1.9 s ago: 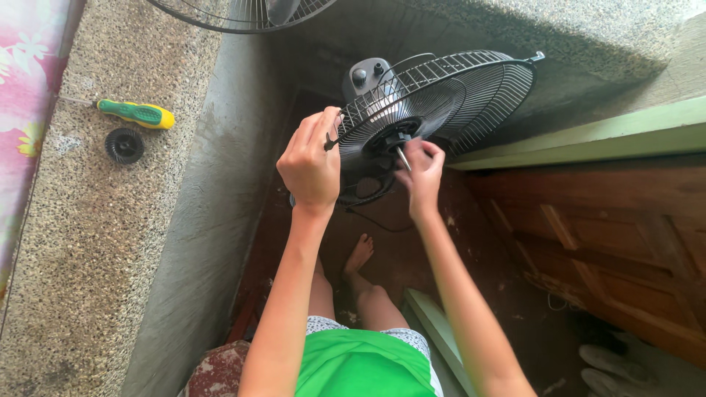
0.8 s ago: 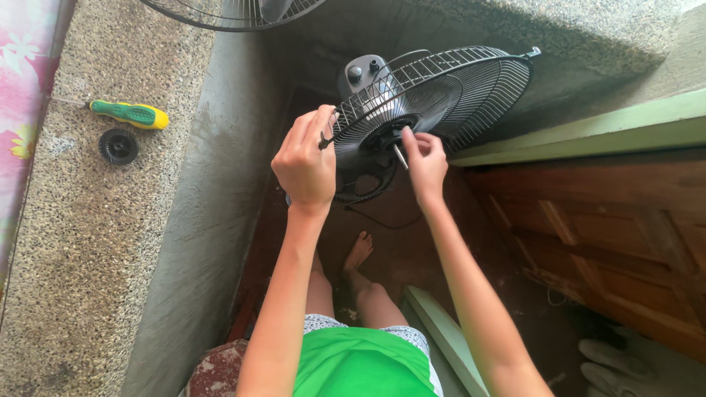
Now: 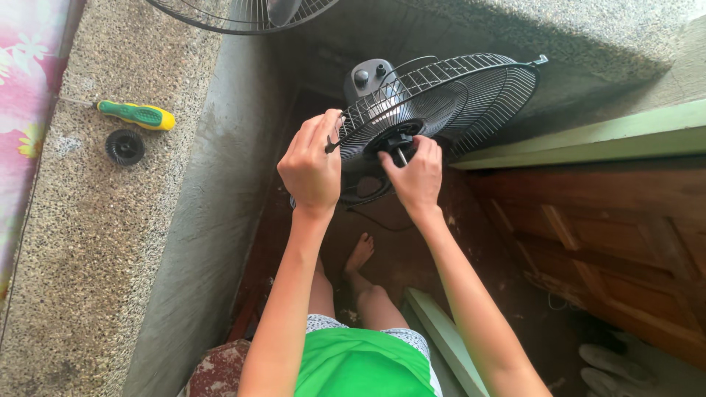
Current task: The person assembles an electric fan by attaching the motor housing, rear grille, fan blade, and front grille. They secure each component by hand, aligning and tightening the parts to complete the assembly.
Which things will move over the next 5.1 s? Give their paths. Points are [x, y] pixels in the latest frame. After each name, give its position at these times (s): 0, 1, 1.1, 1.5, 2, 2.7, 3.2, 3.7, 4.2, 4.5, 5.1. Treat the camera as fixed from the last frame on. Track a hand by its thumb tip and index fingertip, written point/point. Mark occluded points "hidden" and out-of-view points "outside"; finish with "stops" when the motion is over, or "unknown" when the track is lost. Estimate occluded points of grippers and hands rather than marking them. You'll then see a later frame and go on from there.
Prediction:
right hand: [382, 155]/[414, 140] [415, 130]/[407, 146] [416, 137]/[404, 155] [384, 148]/[414, 143] [386, 152]/[407, 146] [388, 148]/[414, 146] [387, 148]/[411, 142] [386, 147]/[411, 143] [395, 141]/[411, 144] [405, 140]/[409, 143] [417, 140]/[386, 163]

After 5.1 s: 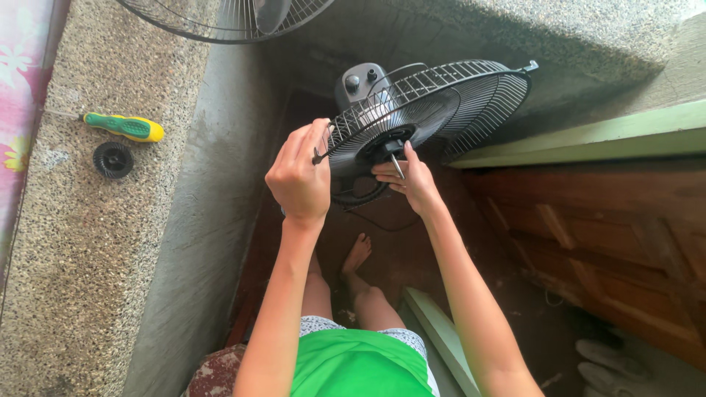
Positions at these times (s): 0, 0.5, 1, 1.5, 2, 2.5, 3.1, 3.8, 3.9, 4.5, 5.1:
electric fan with rear wire grille: [399, 125] [398, 123] [399, 120] [396, 126] [395, 125] [396, 131] [399, 132] [400, 136] [400, 136] [412, 133] [417, 132]
left hand: [325, 132]/[324, 118] [326, 129]/[324, 116] [324, 136]/[325, 119] [323, 134]/[322, 121] [323, 134]/[323, 122] [324, 134]/[323, 122] [325, 136]/[324, 127] [327, 140]/[330, 128] [328, 138]/[330, 127] [335, 129]/[334, 119] [334, 130]/[340, 115]
right hand: [409, 142]/[378, 165] [430, 158]/[398, 167] [428, 155]/[411, 161] [398, 145]/[397, 154] [409, 155]/[405, 141] [399, 141]/[383, 157] [401, 143]/[402, 151] [406, 143]/[386, 157] [407, 143]/[386, 157] [412, 155]/[383, 166] [393, 155]/[395, 163]

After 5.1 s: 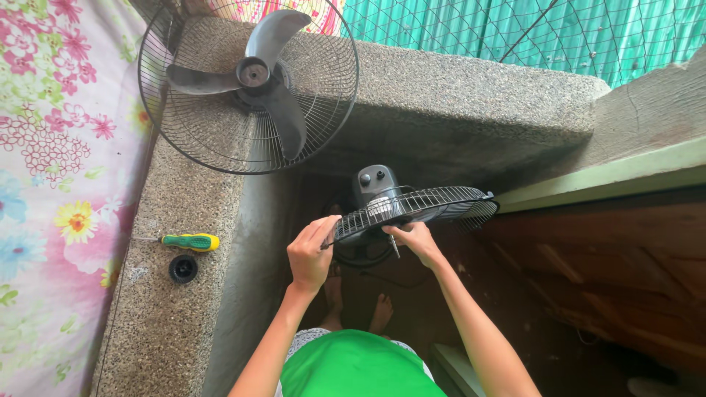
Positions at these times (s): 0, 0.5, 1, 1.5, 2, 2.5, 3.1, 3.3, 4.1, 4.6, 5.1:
electric fan with rear wire grille: [397, 216] [383, 217] [357, 200] [357, 200] [357, 200] [357, 200] [357, 200] [357, 200] [357, 200] [357, 200] [419, 234]
dark three-blade fan propeller: [254, 74] [254, 74] [254, 74] [255, 82] [266, 25] [476, 240] [449, 305] [465, 315] [474, 321] [439, 279] [431, 266]
left hand: [332, 225]/[335, 215] [337, 247]/[328, 218] [244, 102]/[249, 108] [242, 85]/[242, 94] [253, 50]/[236, 29] [448, 258]/[435, 227] [425, 302]/[426, 304] [441, 327]/[434, 317] [439, 344]/[451, 329] [396, 253]/[369, 224] [387, 246]/[390, 221]
right hand: [387, 229]/[392, 233] [398, 253]/[412, 259] [286, 93]/[290, 90] [291, 106]/[285, 104] [292, 44]/[297, 26] [525, 247]/[507, 220] [489, 318]/[477, 306] [499, 316]/[490, 294] [484, 318]/[462, 307] [451, 274]/[441, 263] [442, 266]/[436, 256]

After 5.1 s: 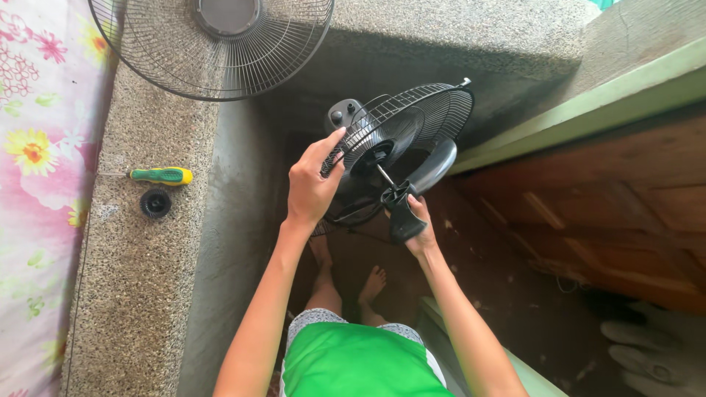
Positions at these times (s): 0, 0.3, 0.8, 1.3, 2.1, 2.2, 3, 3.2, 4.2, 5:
dark three-blade fan propeller: [399, 198] [403, 198] [403, 203] [402, 198] [402, 191] [394, 180] [385, 171] [377, 171] [377, 171] [395, 182]
round black blade cap: [156, 203] [156, 203] [156, 203] [156, 203] [156, 203] [156, 203] [156, 203] [156, 203] [148, 202] [401, 198]
left hand: [341, 159]/[341, 129] [339, 161]/[339, 127] [339, 163]/[338, 129] [339, 164]/[338, 128] [338, 167]/[340, 131] [340, 171]/[342, 134] [336, 159]/[320, 126] [270, 153]/[274, 144] [135, 207]/[133, 195] [387, 195]/[385, 182]
right hand: [411, 198]/[406, 190] [411, 198]/[414, 191] [385, 212]/[417, 196] [389, 207]/[415, 195] [387, 197]/[415, 184] [377, 188]/[406, 173] [375, 179]/[401, 161] [352, 184]/[371, 172] [145, 196]/[147, 188] [399, 203]/[404, 195]

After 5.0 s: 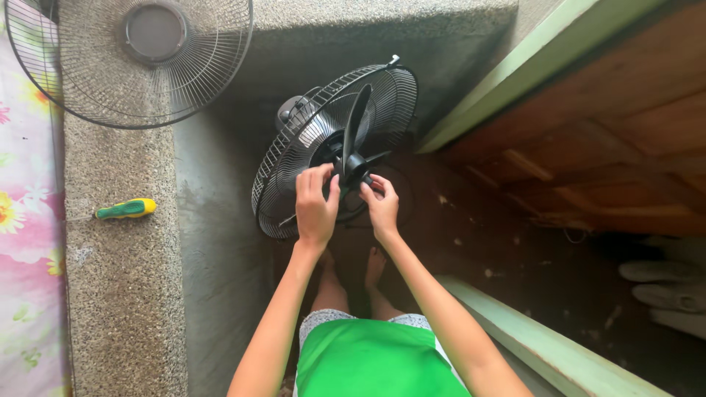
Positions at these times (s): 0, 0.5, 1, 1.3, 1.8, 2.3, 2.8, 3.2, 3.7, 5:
left hand: [337, 180]/[331, 167] [308, 147]/[283, 119] [323, 163]/[307, 143] [346, 180]/[328, 158] [348, 182]/[336, 163] [347, 183]/[335, 164] [348, 184]/[336, 165] [348, 184]/[337, 165] [348, 184]/[338, 164] [352, 186]/[339, 180]
right hand: [365, 186]/[369, 177] [353, 180]/[363, 174] [355, 180]/[364, 174] [356, 181]/[363, 171] [387, 180]/[376, 175] [390, 176]/[371, 177] [380, 177]/[367, 185] [360, 181]/[369, 177] [378, 177]/[365, 184] [364, 177]/[367, 182]

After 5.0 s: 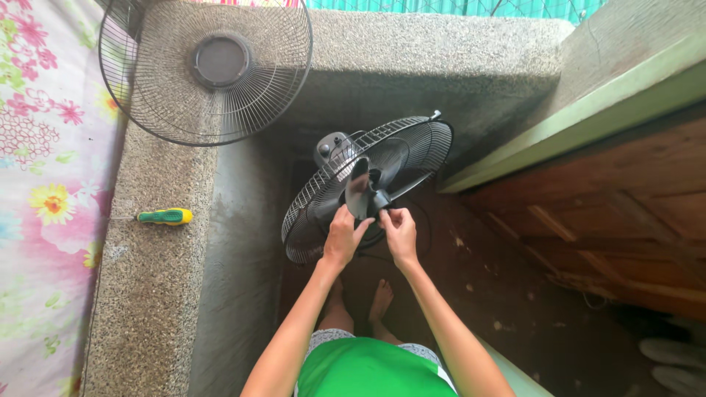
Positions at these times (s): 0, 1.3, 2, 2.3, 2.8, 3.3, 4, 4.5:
round black blade cap: [385, 208] [376, 196] stops
round front wire grille: [219, 60] [177, 42] [173, 8] outside [337, 126] [376, 212] [422, 262] [417, 266]
left hand: [372, 219]/[360, 212] [152, 109]/[138, 108] [168, 118]/[138, 109] [173, 109]/[139, 84] [139, 138]/[185, 114] [187, 183]/[200, 165] [328, 288]/[333, 283] [388, 301]/[366, 307]
right hand: [383, 211]/[386, 215] [287, 36]/[299, 19] [317, 10]/[321, 21] outside/[338, 18] outside [507, 71]/[497, 99] [522, 146]/[536, 174] [509, 167]/[521, 192]

